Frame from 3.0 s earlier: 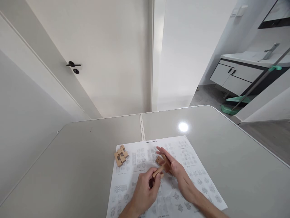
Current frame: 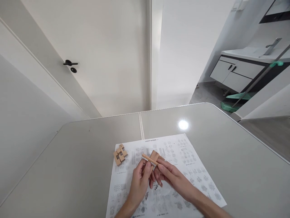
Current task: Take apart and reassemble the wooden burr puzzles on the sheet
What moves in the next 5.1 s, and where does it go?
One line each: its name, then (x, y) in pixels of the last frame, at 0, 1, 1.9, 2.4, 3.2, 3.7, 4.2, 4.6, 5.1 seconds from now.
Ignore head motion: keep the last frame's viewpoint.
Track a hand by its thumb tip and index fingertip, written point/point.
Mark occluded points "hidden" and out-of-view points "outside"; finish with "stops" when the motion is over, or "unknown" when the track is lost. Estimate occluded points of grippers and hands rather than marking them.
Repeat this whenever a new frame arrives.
dark wooden cross puzzle: (152, 159) (152, 160) (147, 157) (146, 155) (156, 162) (156, 162) (154, 161) stops
left hand: (150, 163)/(154, 170) (151, 163)/(155, 170) (146, 159)/(151, 168) (145, 158)/(153, 159) (153, 164)/(161, 167) (154, 165)/(162, 167) (149, 162)/(154, 172) (150, 162)/(155, 172) (151, 163)/(152, 153)
right hand: (159, 164)/(149, 165) (159, 165)/(148, 162) (160, 164)/(162, 164) (170, 150)/(168, 157) (165, 162)/(155, 160) (165, 161)/(156, 163) (165, 160)/(157, 155) (164, 158)/(159, 160) (162, 162)/(158, 164)

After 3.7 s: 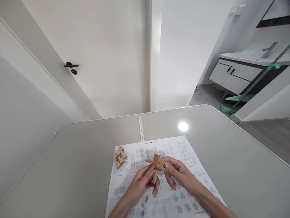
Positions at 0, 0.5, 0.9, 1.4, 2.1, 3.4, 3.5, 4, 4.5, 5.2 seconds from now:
dark wooden cross puzzle: (156, 165) (155, 163) (154, 162) (154, 164) (154, 166) (183, 140) stops
light wooden burr puzzle: (120, 157) (120, 157) (120, 157) (120, 157) (120, 157) (120, 157) (120, 157) (122, 156) (123, 156) (152, 180)
left hand: (154, 168)/(162, 170) (149, 165)/(154, 175) (150, 164)/(155, 175) (151, 166)/(153, 155) (151, 171)/(150, 153) (150, 165)/(155, 163) (149, 167)/(154, 166) (129, 157)/(123, 145) (130, 158)/(123, 145) (161, 201)/(156, 164)
right hand: (165, 164)/(156, 166) (166, 162)/(157, 158) (164, 161)/(159, 163) (162, 164)/(158, 166) (161, 166)/(157, 172) (184, 143)/(184, 143) (184, 143)/(183, 143) (174, 148)/(173, 153) (172, 150)/(173, 155) (159, 172)/(159, 170)

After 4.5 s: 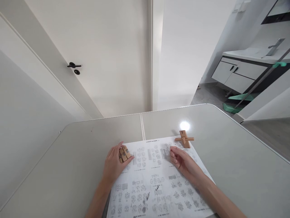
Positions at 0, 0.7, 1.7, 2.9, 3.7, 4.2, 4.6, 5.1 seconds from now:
light wooden burr puzzle: (125, 154) (153, 177) (149, 169) (152, 167) (153, 169) (153, 170) stops
left hand: (131, 156)/(124, 143) (161, 198)/(157, 161) (153, 174)/(148, 153) (159, 179)/(154, 159) (161, 187)/(157, 164) (161, 186)/(157, 163) (160, 184)/(156, 161) (150, 168)/(155, 164)
right hand: (172, 148)/(174, 153) (160, 169)/(160, 167) (162, 170)/(162, 163) (161, 171)/(154, 165) (162, 170)/(159, 166) (163, 171)/(160, 169) (162, 172)/(159, 169) (161, 172)/(159, 170)

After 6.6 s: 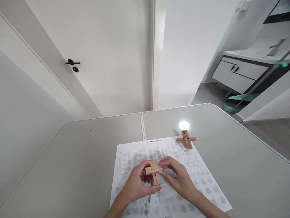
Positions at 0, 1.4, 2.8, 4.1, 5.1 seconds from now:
light wooden burr puzzle: (154, 171) (151, 163) (153, 167) (155, 174) (170, 146)
left hand: (160, 188)/(157, 166) (154, 173)/(148, 153) (157, 180)/(154, 158) (162, 194)/(159, 165) (150, 165)/(150, 158)
right hand: (161, 171)/(160, 169) (163, 171)/(156, 165) (163, 171)/(156, 165) (161, 173)/(164, 180) (172, 147)/(171, 156)

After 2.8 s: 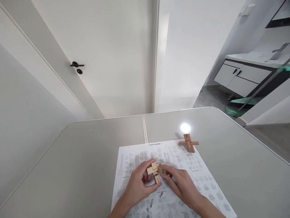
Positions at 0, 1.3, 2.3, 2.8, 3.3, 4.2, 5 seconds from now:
light wooden burr puzzle: (156, 171) (158, 178) (173, 149) (177, 147) stops
left hand: (160, 184)/(157, 162) (165, 200)/(162, 169) (153, 168)/(152, 162) (153, 168)/(153, 166) (154, 167)/(154, 168) stops
right hand: (166, 175)/(159, 168) (164, 177)/(167, 184) (175, 150)/(174, 160) (174, 153)/(173, 159) (167, 159)/(169, 166) stops

